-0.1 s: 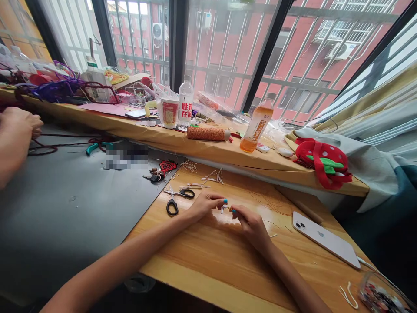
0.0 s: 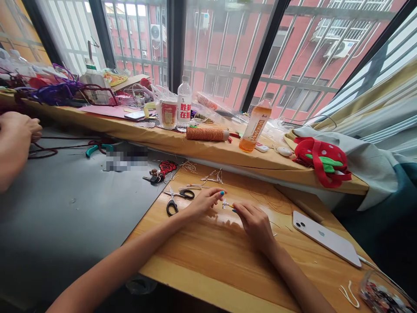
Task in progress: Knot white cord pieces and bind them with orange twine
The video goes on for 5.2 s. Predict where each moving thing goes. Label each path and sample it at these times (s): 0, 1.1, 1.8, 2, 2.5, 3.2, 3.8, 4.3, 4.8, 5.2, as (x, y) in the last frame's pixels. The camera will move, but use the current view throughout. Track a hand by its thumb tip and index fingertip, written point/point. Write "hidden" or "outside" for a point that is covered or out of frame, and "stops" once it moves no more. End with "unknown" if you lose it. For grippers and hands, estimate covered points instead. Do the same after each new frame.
small knotted white cord piece: (224, 204) (223, 211) (224, 214) (224, 213) (224, 211) (225, 212) (224, 211) (225, 214) (224, 211) (228, 211)
thin yellow-handled craft tool: (231, 206) (227, 215) (265, 217) (260, 216) (265, 219) (230, 215) (229, 213) (231, 214) (230, 211) (243, 212)
left hand: (223, 194)/(225, 196) (224, 201)/(225, 208) (226, 204)/(227, 210) (226, 202)/(226, 209) (225, 200)/(225, 207) (226, 201)/(226, 209) (226, 201)/(226, 208) (228, 205)/(228, 208) (228, 203)/(228, 208) (226, 209)/(230, 211)
right hand: (236, 212)/(231, 207) (233, 218)/(227, 216) (235, 221)/(229, 219) (233, 223)/(227, 219) (234, 219)/(227, 216) (236, 220)/(230, 214) (238, 216)/(230, 213) (238, 216)/(232, 214) (234, 212)/(231, 212) (235, 215)/(229, 211)

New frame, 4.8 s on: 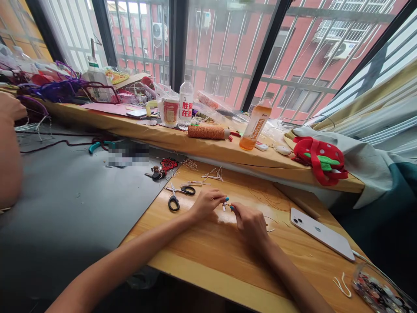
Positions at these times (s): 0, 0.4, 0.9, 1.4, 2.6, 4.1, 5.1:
small knotted white cord piece: (225, 206) (228, 206) (228, 208) (227, 204) (228, 206) (227, 206) (234, 184)
thin yellow-handled craft tool: (230, 206) (243, 207) (261, 208) (238, 209) (236, 214) (238, 213) hidden
left hand: (228, 198)/(228, 203) (227, 204)/(230, 206) (228, 207)/(226, 209) (226, 202)/(225, 205) (229, 204)/(226, 204) (226, 195)/(222, 192) (195, 180)/(196, 181)
right hand: (234, 207)/(231, 207) (235, 210)/(230, 206) (234, 212)/(229, 210) (231, 208)/(228, 206) (234, 210)/(229, 206) (234, 209)/(229, 212) (239, 185)/(239, 179)

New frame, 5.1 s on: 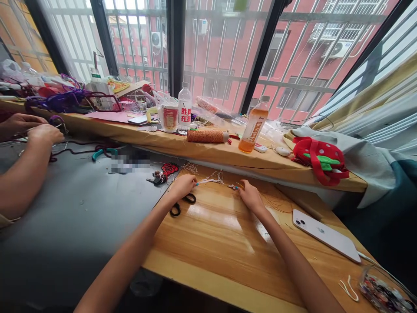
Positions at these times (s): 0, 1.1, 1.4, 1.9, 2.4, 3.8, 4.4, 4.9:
thin yellow-handled craft tool: hidden hidden (215, 207) (218, 206) (196, 172) (184, 183) stops
folded white cord bundle: (198, 183) (206, 179) (221, 197) (278, 187) (271, 192) (281, 186) (266, 189) (256, 188)
left hand: (195, 184)/(197, 184) (204, 179)/(206, 180) (216, 189)/(217, 190) (212, 203)/(212, 203) (191, 176)/(192, 175) (217, 190)/(216, 191) (230, 279)/(239, 246) (214, 278)/(220, 281)
right hand: (239, 187)/(239, 182) (220, 209)/(220, 196) (224, 202)/(225, 186) (274, 195)/(275, 196) (271, 199)/(271, 202) (281, 190)/(277, 196) (268, 193)/(263, 198) (256, 191)/(248, 191)

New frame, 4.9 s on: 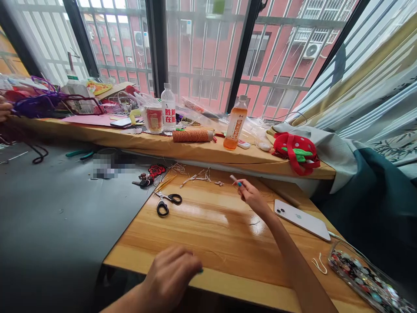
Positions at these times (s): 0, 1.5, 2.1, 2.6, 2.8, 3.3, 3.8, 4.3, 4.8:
folded white cord bundle: (237, 181) (216, 199) (216, 198) (216, 199) (216, 197) (216, 197) (219, 191) (215, 197) (215, 202)
length of orange twine: (251, 207) (224, 210) (222, 210) (217, 210) (215, 208) (254, 205) (257, 205) (256, 205) (214, 207)
left hand: (194, 266)/(201, 269) (213, 195)/(218, 198) (212, 194)/(219, 195) (211, 193)/(219, 195) (213, 195)/(219, 198) (213, 199)/(215, 200) (214, 196)/(218, 199) (212, 195)/(215, 200) (212, 197)/(214, 202)
right hand: (238, 184)/(232, 185) (221, 196)/(221, 206) (221, 199)/(216, 203) (220, 200)/(216, 204) (220, 198)/(216, 202) (219, 198)/(218, 203) (224, 192)/(219, 197) (219, 199)/(215, 202) (220, 204)/(215, 209)

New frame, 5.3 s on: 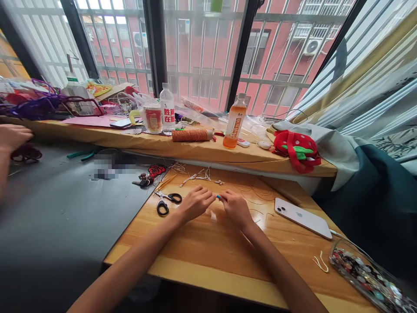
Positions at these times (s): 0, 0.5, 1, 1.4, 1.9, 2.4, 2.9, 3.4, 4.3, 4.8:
folded white cord bundle: (217, 197) (216, 194) (216, 193) (220, 190) (217, 188) (217, 184) (221, 194) (217, 195) (220, 197) (214, 197)
length of orange twine: (255, 207) (215, 203) (217, 200) (217, 202) (215, 202) (209, 198) (215, 195) (212, 198) (213, 200) (216, 200)
left hand: (211, 199)/(214, 200) (212, 197)/(217, 201) (216, 193)/(219, 195) (212, 188)/(214, 192) (210, 187)/(212, 190) (206, 183)/(209, 185) (213, 189)/(216, 191) (209, 191)/(211, 195) (214, 194)/(218, 198) (209, 197)/(213, 201)
right hand: (220, 196)/(218, 202) (220, 194)/(215, 199) (220, 192)/(217, 196) (240, 178)/(224, 178) (224, 191)/(216, 188) (224, 190)/(211, 204) (217, 198)/(218, 206) (215, 204)/(217, 212) (213, 204)/(212, 206) (219, 201)/(220, 205)

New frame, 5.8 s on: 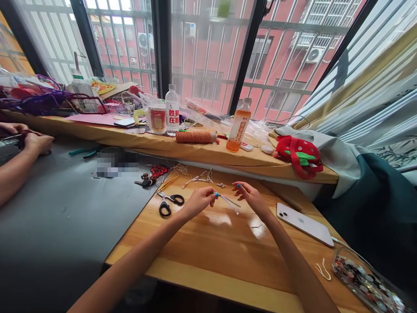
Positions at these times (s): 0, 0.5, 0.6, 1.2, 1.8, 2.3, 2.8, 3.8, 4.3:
folded white cord bundle: (227, 200) (221, 194) (222, 193) (221, 196) (220, 197) (226, 188) (232, 200) (235, 221) (226, 209)
length of orange twine: (227, 192) (221, 199) (222, 199) (221, 199) (220, 201) (225, 195) (223, 203) hidden (222, 201)
left hand: (219, 195)/(218, 200) (221, 194)/(222, 197) (221, 195)/(222, 196) (219, 197)/(222, 197) (220, 195)/(219, 202) (216, 187)/(217, 194) (221, 196)/(222, 202) (224, 208)/(223, 213) (217, 204)/(219, 209)
right hand: (236, 186)/(229, 188) (224, 195)/(220, 199) (226, 193)/(222, 196) (224, 195)/(220, 196) (225, 201)/(219, 199) (242, 192)/(231, 177) (225, 200)/(221, 209) unknown

